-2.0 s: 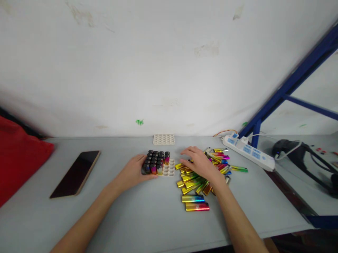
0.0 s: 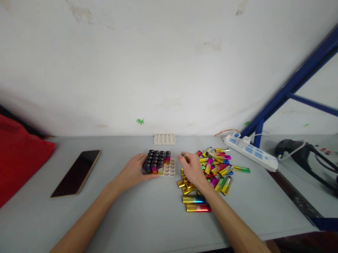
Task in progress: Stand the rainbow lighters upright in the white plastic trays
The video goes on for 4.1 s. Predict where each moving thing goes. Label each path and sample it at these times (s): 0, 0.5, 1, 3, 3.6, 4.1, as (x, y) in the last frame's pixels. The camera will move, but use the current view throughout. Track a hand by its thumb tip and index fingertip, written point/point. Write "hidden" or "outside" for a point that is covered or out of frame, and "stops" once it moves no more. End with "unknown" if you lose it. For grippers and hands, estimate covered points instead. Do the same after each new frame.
gold rainbow lighter: (184, 157) (176, 160) (169, 164) stops
red and gold lighter: (198, 155) (198, 155) (198, 155) (184, 152) (184, 156) (172, 165)
right hand: (178, 155)/(187, 165) (173, 156)/(177, 163) (167, 165)/(170, 165) (178, 150)/(178, 157) (175, 153)/(181, 163) (170, 162)/(177, 170)

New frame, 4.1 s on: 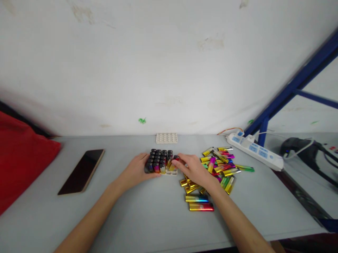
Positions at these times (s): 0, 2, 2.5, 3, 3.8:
silver and gold lighter: hidden (186, 148) (187, 155) (183, 152) (169, 166)
right hand: (172, 161)/(179, 168) (183, 151)/(184, 146) (180, 149)/(187, 162) (179, 150)/(181, 159) (165, 171)/(171, 172)

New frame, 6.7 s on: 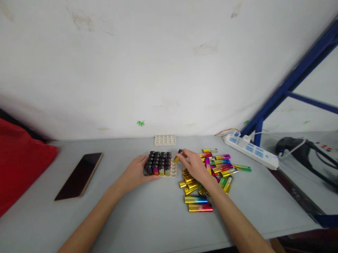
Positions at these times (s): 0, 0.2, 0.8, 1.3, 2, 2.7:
silver and gold lighter: (209, 150) (209, 150) (209, 150) (209, 150) (195, 147) (186, 158)
right hand: (176, 154)/(181, 161) (175, 157)/(177, 161) (175, 162)/(175, 157) (216, 150)/(211, 145) (196, 141)/(194, 142) (180, 156)/(186, 165)

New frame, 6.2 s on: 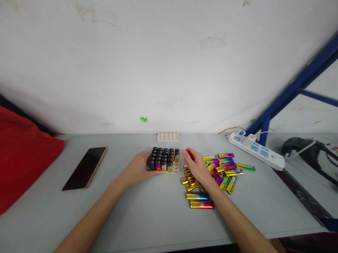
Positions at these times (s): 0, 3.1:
red and gold lighter: (190, 154) (176, 162)
silver and gold lighter: (211, 157) (193, 151)
right hand: (182, 151)/(188, 161) (188, 147)/(189, 159)

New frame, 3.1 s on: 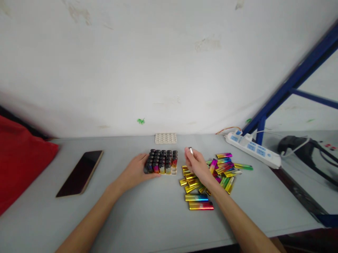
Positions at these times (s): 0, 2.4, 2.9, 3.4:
silver and gold lighter: (191, 152) (174, 167) stops
green and gold lighter: hidden (195, 172) (194, 166) (188, 151)
right hand: (186, 148)/(187, 159) (191, 180)/(191, 174) (189, 170)/(191, 167) (190, 150)/(193, 152)

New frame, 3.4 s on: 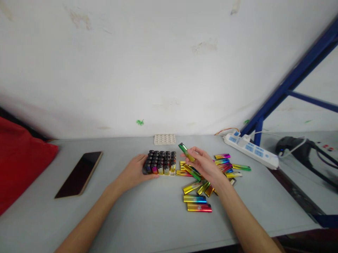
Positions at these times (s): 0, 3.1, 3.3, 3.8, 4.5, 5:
white plastic tray: hidden (151, 164) (149, 158) (155, 145) stops
white plastic tray: (165, 139) (167, 141) (176, 142) (158, 175) (165, 168) (169, 164)
silver and gold lighter: (166, 169) (158, 165) (155, 157) (160, 142) stops
green and gold lighter: (186, 152) (163, 165) (160, 157) (165, 142) stops
green and gold lighter: hidden hidden hidden (197, 164) (198, 159) (187, 148)
right hand: (188, 151)/(191, 153) (171, 147)/(171, 144) (182, 148)/(182, 145) (166, 182)/(167, 176) (197, 160)/(193, 160) (184, 142)/(185, 150)

